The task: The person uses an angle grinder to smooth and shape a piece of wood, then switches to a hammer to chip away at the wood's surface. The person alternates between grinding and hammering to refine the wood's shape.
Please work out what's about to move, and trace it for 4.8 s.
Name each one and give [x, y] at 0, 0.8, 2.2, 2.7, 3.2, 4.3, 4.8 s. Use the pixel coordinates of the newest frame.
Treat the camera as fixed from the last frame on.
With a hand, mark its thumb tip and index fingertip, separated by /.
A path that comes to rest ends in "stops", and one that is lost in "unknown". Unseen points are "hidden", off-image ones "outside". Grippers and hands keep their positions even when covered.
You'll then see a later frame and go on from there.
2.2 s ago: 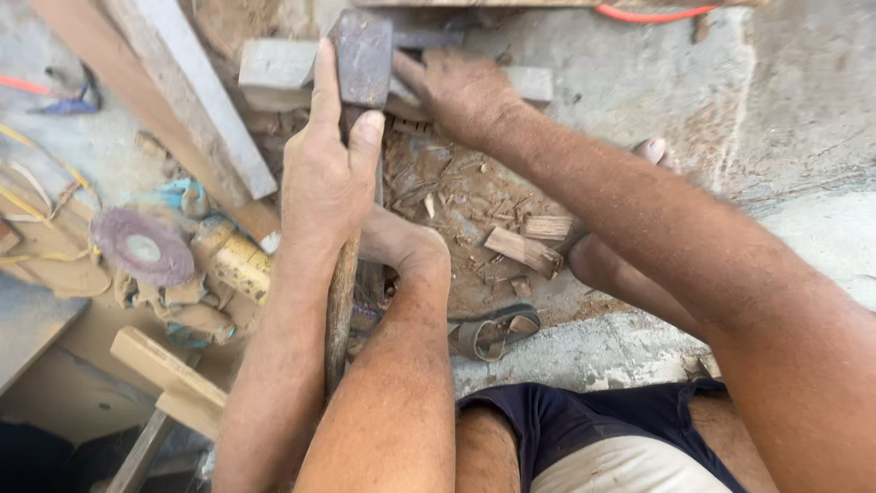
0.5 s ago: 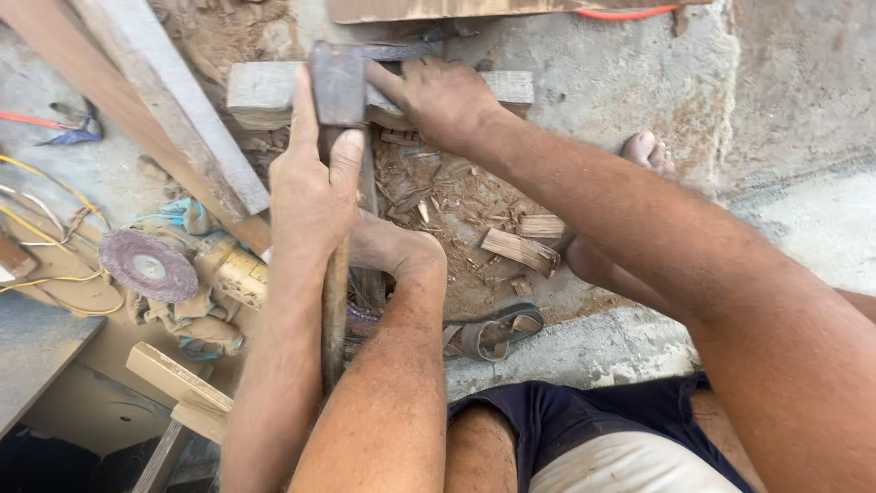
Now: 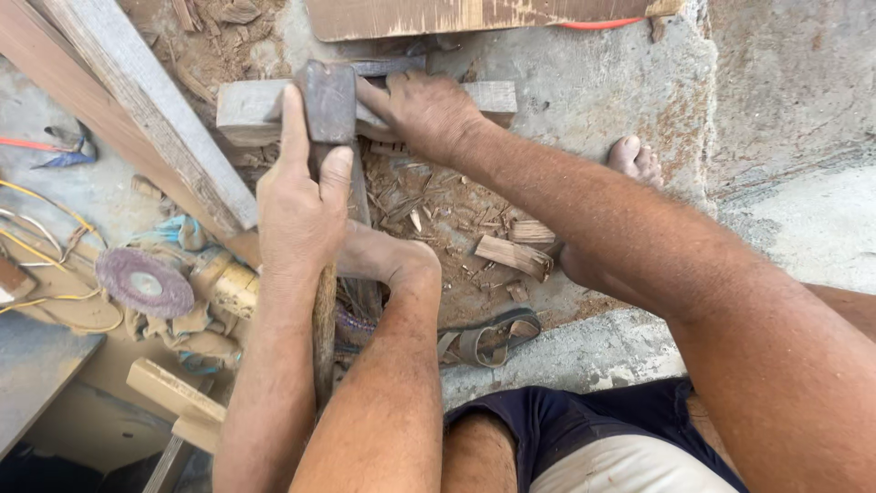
axe-like hammer with wooden handle: [330, 110] [305, 118] [298, 117] [302, 117] [282, 112] [236, 164] [256, 141]
curved grey wood piece: [367, 112] [367, 108] [384, 113] [385, 110] [385, 105] [400, 114] [406, 109]
left hand: [351, 128]/[278, 57] [326, 145]/[253, 77] [315, 142]/[239, 71] [321, 145]/[253, 82] [302, 158]/[217, 93] [269, 202]/[169, 125] [287, 186]/[197, 103]
right hand: [389, 112]/[357, 73] [400, 123]/[354, 75] [413, 138]/[374, 79] [412, 142]/[377, 79] [418, 121]/[374, 82] [421, 136]/[400, 81] [440, 146]/[402, 83]

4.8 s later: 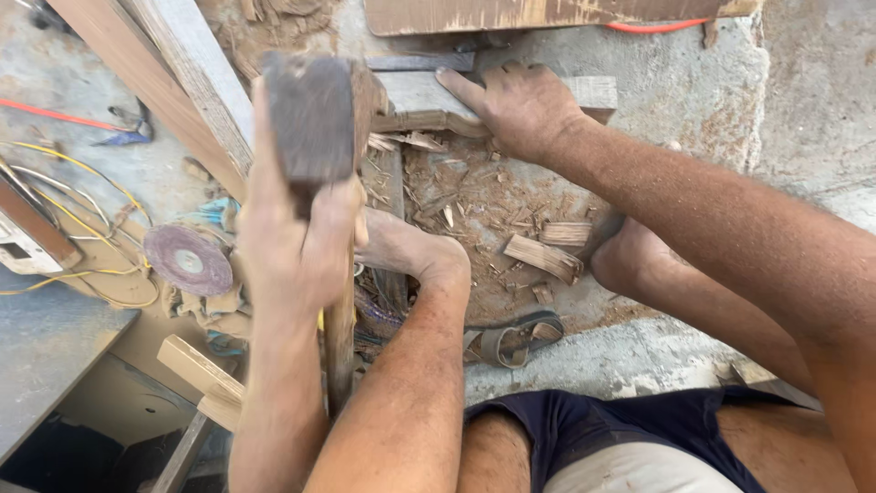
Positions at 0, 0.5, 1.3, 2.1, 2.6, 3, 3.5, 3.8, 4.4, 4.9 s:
axe-like hammer with wooden handle: [315, 131] [324, 121] [282, 120] [299, 91] [188, 88] [188, 82] hidden hidden hidden hidden
curved grey wood piece: [452, 105] [458, 101] [470, 100] [488, 94] [505, 118] [504, 118] [502, 118] [503, 117] [505, 112] [500, 92]
left hand: [341, 178]/[262, 92] [349, 175]/[286, 94] [321, 185]/[235, 111] [331, 132]/[278, 61] [287, 120]/[266, 79] [277, 115]/[250, 60] [272, 97]/[252, 78] [363, 207]/[358, 204] [258, 133]/[225, 121] [342, 306]/[302, 306]
right hand: [483, 144]/[450, 79] [475, 132]/[456, 79] [477, 141]/[464, 76] [505, 148]/[483, 73] [523, 149]/[505, 120] [520, 147]/[510, 129] [511, 139]/[502, 122] [507, 141]/[505, 112] [517, 152]/[521, 88] [517, 143]/[517, 68]

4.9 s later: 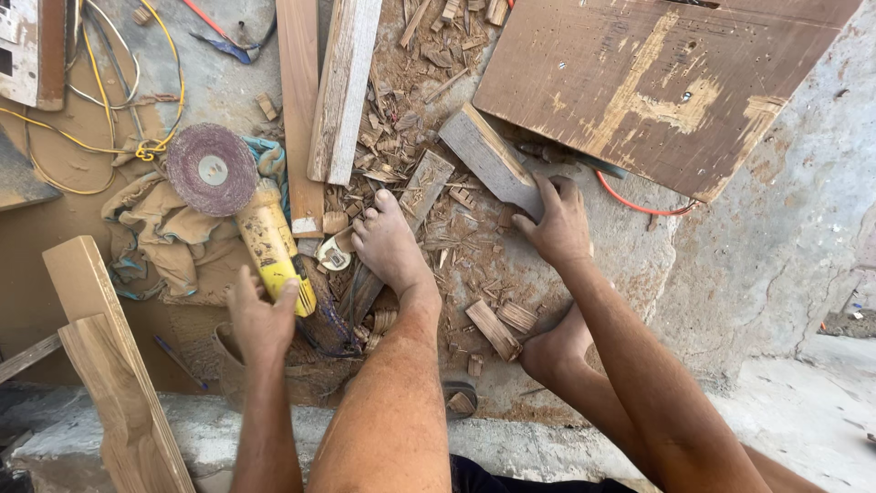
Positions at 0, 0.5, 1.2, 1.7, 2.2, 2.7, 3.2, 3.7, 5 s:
curved grey wood piece: [513, 182] [516, 181] [510, 188] [510, 188] [510, 188] [510, 188] [510, 188] [491, 204] [462, 212]
yellow angle grinder: [260, 226] [255, 237] [281, 253] [295, 230] [211, 237] [227, 204] [228, 209] [278, 273] [397, 225]
left hand: [295, 285]/[246, 269] [294, 270]/[226, 251] [264, 337]/[311, 270] [340, 277]/[275, 222] [229, 263]/[250, 207] [171, 201]/[235, 156] [223, 220]/[252, 176] [301, 295]/[274, 247] [427, 254]/[385, 210]
right hand: [514, 221]/[540, 172] [518, 228]/[543, 177] [304, 285]/[295, 227] [265, 286]/[322, 212] [298, 292]/[297, 235] [300, 297]/[277, 258] [438, 253]/[450, 207] [494, 248]/[521, 220] [471, 249]/[492, 218]

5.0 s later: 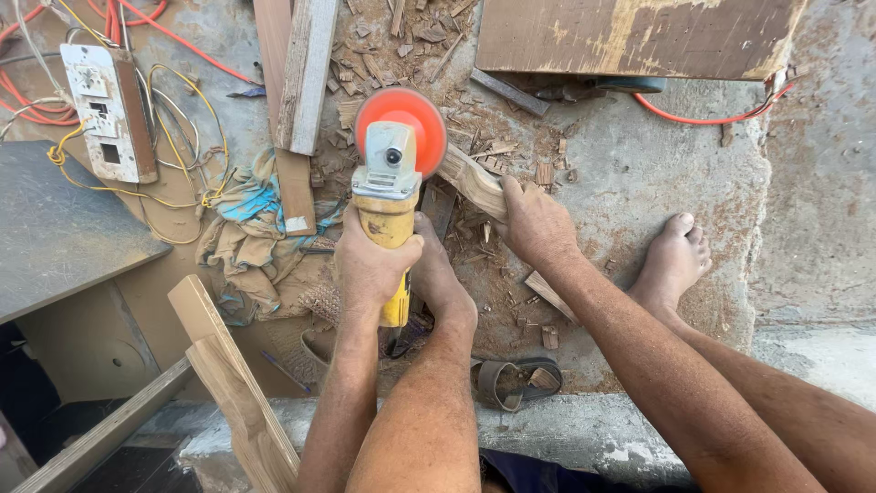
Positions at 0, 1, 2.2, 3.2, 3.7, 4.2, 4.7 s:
curved grey wood piece: [476, 183] [467, 189] [437, 143] [429, 126] [427, 123] [436, 121] [433, 119]
yellow angle grinder: [386, 212] [408, 210] [355, 265] [367, 267] stops
left hand: [417, 235]/[369, 200] [435, 237]/[388, 196] [364, 297]/[371, 262] [371, 296]/[383, 265] [373, 294]/[384, 261] [370, 290]/[381, 258] [366, 291]/[379, 259]
right hand: [493, 221]/[509, 182] [483, 226]/[498, 185] [459, 215]/[466, 187] [464, 210]/[474, 175] stops

